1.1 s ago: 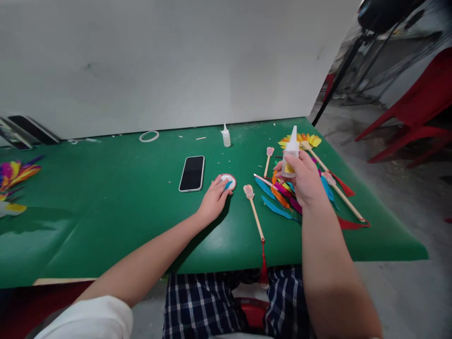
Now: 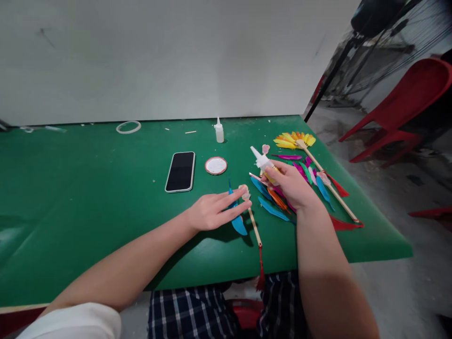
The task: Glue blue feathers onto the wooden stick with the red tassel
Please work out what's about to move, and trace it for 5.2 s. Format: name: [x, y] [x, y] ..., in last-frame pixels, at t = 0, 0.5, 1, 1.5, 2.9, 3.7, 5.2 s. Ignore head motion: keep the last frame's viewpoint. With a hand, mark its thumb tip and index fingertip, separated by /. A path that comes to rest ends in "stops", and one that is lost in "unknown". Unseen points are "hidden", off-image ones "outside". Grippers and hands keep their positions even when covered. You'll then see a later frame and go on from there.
glue bottle with yellow label: [267, 167] [265, 166] [268, 171] [269, 172] [266, 174] [270, 172] [284, 172]
blue feather: [236, 215] [238, 208] [237, 208] [236, 207] [236, 206] [236, 207] [244, 238]
left hand: [237, 215]/[249, 205] [239, 217]/[253, 211] [237, 209]/[252, 205] [235, 207]/[250, 202] [235, 206]/[251, 200] [235, 207]/[250, 200] [249, 239]/[260, 231]
right hand: [264, 167]/[260, 171] [266, 162]/[273, 162] [255, 170]/[266, 167] [255, 171]/[262, 167] [260, 176]/[262, 175] [267, 177]/[262, 172] [301, 151]/[273, 165]

